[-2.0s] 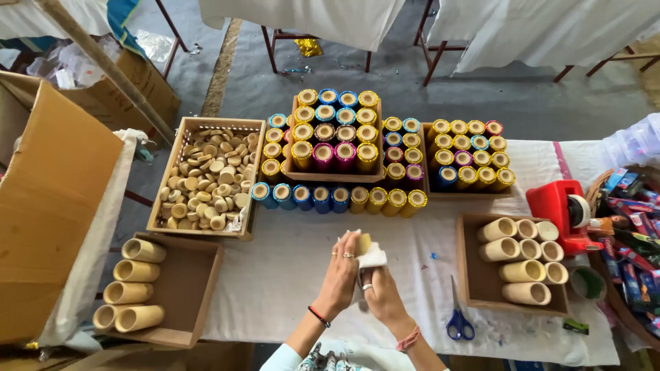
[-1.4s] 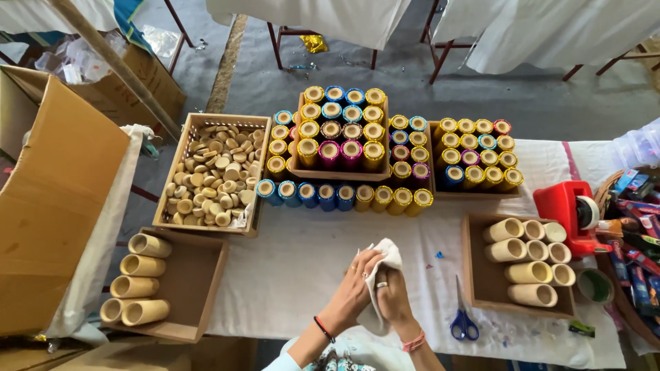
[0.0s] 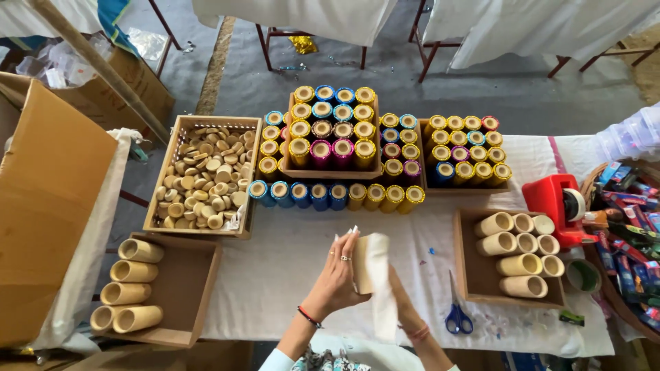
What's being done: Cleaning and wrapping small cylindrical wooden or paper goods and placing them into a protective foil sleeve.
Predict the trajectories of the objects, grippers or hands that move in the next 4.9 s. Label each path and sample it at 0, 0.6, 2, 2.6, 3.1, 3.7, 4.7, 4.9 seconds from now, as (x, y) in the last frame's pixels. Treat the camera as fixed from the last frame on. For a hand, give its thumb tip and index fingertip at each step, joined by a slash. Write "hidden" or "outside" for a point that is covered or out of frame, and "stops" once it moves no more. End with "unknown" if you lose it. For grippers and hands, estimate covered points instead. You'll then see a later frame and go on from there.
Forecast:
plain wooden tube: (364, 264) (359, 261) (364, 269) (362, 265) (364, 273) (364, 281) (356, 286) (363, 280)
white wiping cloth: (382, 283) (358, 289) (372, 290) (363, 288) (356, 287) (371, 294) (380, 312) (375, 311)
left hand: (374, 291)/(355, 232) (354, 282)/(356, 243) (376, 303)/(359, 246) (359, 289)/(356, 247) (367, 301)/(365, 257) (379, 323)/(363, 262) (370, 286)/(324, 250) (380, 293)/(363, 258)
right hand: (365, 270)/(369, 251) (359, 265)/(359, 244) (370, 271)/(364, 258) (363, 271)/(360, 257) (363, 266)/(362, 257) (384, 257)/(365, 259) (368, 266)/(356, 274) (370, 272)/(360, 267)

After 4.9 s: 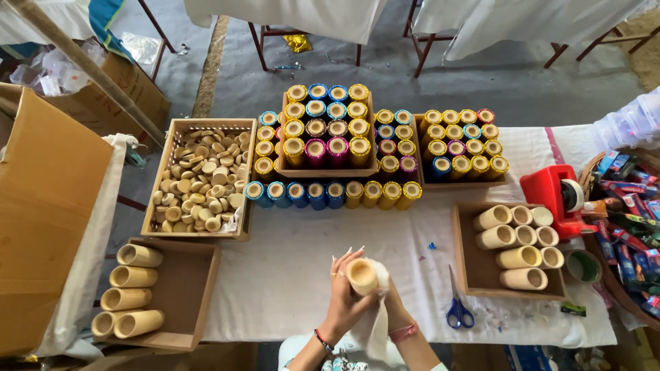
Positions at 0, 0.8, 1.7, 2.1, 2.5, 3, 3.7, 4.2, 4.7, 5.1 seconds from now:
plain wooden tube: (362, 278) (358, 279) (343, 297) (351, 275) (337, 264) (350, 267) (332, 273) (333, 277) (346, 278) (348, 286)
white wiping cloth: (375, 309) (391, 260) (362, 270) (376, 256) (354, 264) (368, 280) (345, 272) (351, 297) (365, 269) (370, 307)
left hand: (378, 291)/(360, 256) (355, 288)/(354, 262) (359, 301)/(365, 293) (364, 282)/(350, 260) (340, 265)/(345, 255) (365, 276)/(341, 251) (334, 255)/(323, 246) (346, 266)/(336, 258) (358, 268)/(347, 256) (351, 268)/(338, 249)
right hand: (369, 270)/(359, 265) (402, 252)/(398, 249) (361, 279)/(363, 269) (381, 260)/(381, 255) (360, 272)/(356, 263) (362, 282)/(356, 271) (337, 298)/(348, 267) (344, 303)/(344, 277) (340, 296)/(346, 275) (361, 313)/(346, 286)

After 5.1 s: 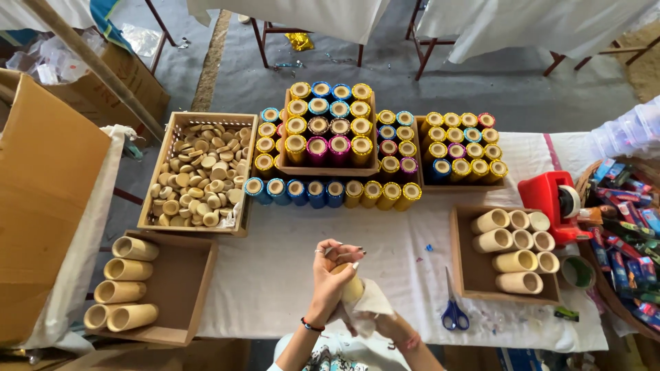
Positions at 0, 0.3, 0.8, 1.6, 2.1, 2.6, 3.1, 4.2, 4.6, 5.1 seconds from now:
plain wooden tube: (349, 283) (341, 273) (340, 274) (350, 264) (372, 257) (373, 252) (370, 256) (345, 240) (318, 241) (319, 239)
white wiping cloth: (369, 305) (356, 290) (354, 302) (383, 277) (384, 238) (391, 225) (387, 238) (413, 240) (352, 265) (364, 257)
round wooden lid: hidden hidden hidden hidden (345, 271) (345, 271) (345, 271) (345, 271) (351, 268) (359, 262)
left hand: (352, 266)/(340, 246) (350, 263)/(335, 248) (349, 261)/(335, 245) (369, 275)/(365, 266) (384, 270)/(357, 238) (374, 270)/(351, 227) (367, 279)/(372, 269) (352, 254)/(340, 232) (329, 246)/(319, 236) (340, 260)/(343, 249)
right hand: (360, 311)/(346, 284) (342, 308)/(347, 281) (337, 302)/(345, 278) (375, 274)/(369, 269) (380, 245)/(381, 234) (383, 229)/(383, 232) (384, 241)/(388, 232) (426, 238)/(425, 232) (355, 275)/(355, 256) (367, 257)/(361, 259)

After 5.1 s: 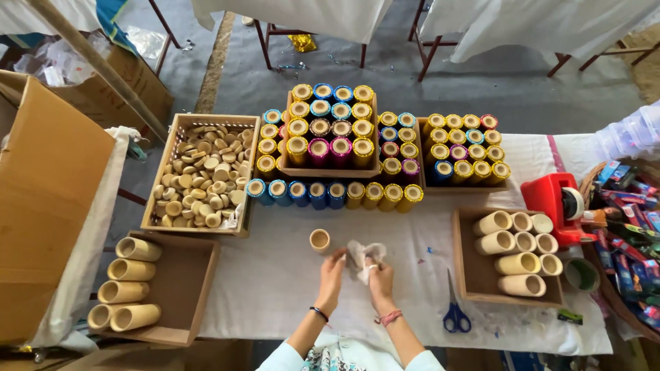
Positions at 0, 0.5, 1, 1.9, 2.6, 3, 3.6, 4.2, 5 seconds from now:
white wiping cloth: (365, 259) (381, 251) (365, 262) (367, 256) (345, 254) (357, 261) (377, 285) (358, 292) (233, 286)
round wooden lid: (359, 264) (366, 259) hidden hidden hidden hidden (360, 269) (338, 256) (338, 256)
left hand: (341, 262)/(343, 251) (367, 268)/(365, 247) (355, 251)/(361, 244) (356, 254)/(362, 242) (345, 254)/(350, 242) (354, 251)/(355, 239) (356, 277)/(360, 258) (326, 288)/(322, 270) (280, 337)/(278, 322)
right hand: (368, 259)/(362, 261) (375, 257)/(375, 252) (372, 269)/(367, 255) (374, 263)/(370, 241) (358, 266)/(350, 244) (365, 277)/(359, 257) (387, 278)/(390, 270) (372, 282)/(375, 278) (279, 269)/(270, 257)

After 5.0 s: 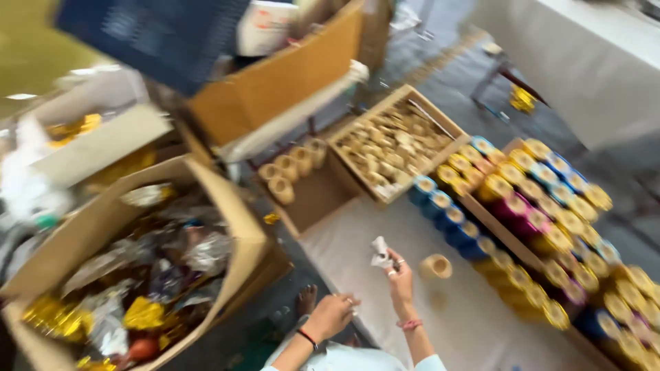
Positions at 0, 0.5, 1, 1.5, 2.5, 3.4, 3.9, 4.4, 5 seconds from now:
white wiping cloth: (383, 255) (369, 202) (368, 212) stops
gold and silver foil sheet: hidden hidden hidden hidden hidden (191, 286) (261, 291) (332, 286) (378, 321)
left hand: (351, 314)/(358, 302) (231, 310)/(232, 299) (118, 294)/(97, 295) (214, 276)/(209, 268) (151, 282)/(132, 272) (198, 273)/(211, 245) (211, 280)/(200, 269) (216, 272)/(213, 262) (379, 344)/(390, 310)
right hand: (387, 266)/(389, 251) (372, 203)/(380, 197) unknown

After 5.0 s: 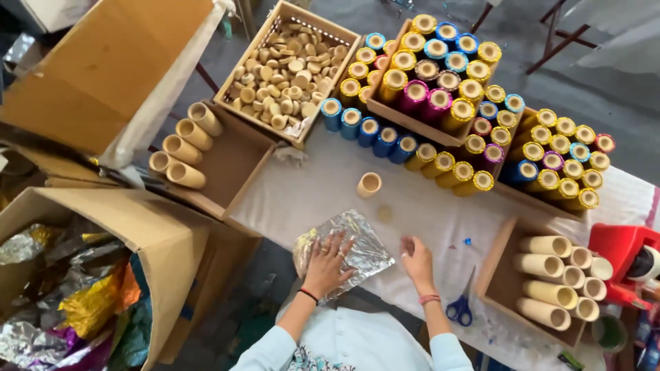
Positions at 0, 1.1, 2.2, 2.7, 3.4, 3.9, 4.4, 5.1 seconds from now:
plain wooden tube: (368, 185) (409, 195) (366, 235) (356, 236) hidden hidden hidden hidden
gold and silver foil sheet: (345, 253) (356, 228) (380, 214) (381, 213) (369, 246) (373, 227) (375, 231) (379, 210)
left hand: (354, 271)/(352, 239) (359, 257)/(364, 217) (340, 249)/(343, 242) (343, 245)/(345, 217) (340, 240)/(346, 225) (340, 211)/(339, 213) (345, 235)/(346, 225) (347, 231)/(358, 213)
right hand: (397, 253)/(397, 241) (397, 208)/(421, 200) (372, 253)/(379, 234) (363, 253)/(370, 236) (358, 257)/(364, 241) (362, 233)/(369, 228) (372, 240)/(375, 234) (366, 238)/(366, 222)

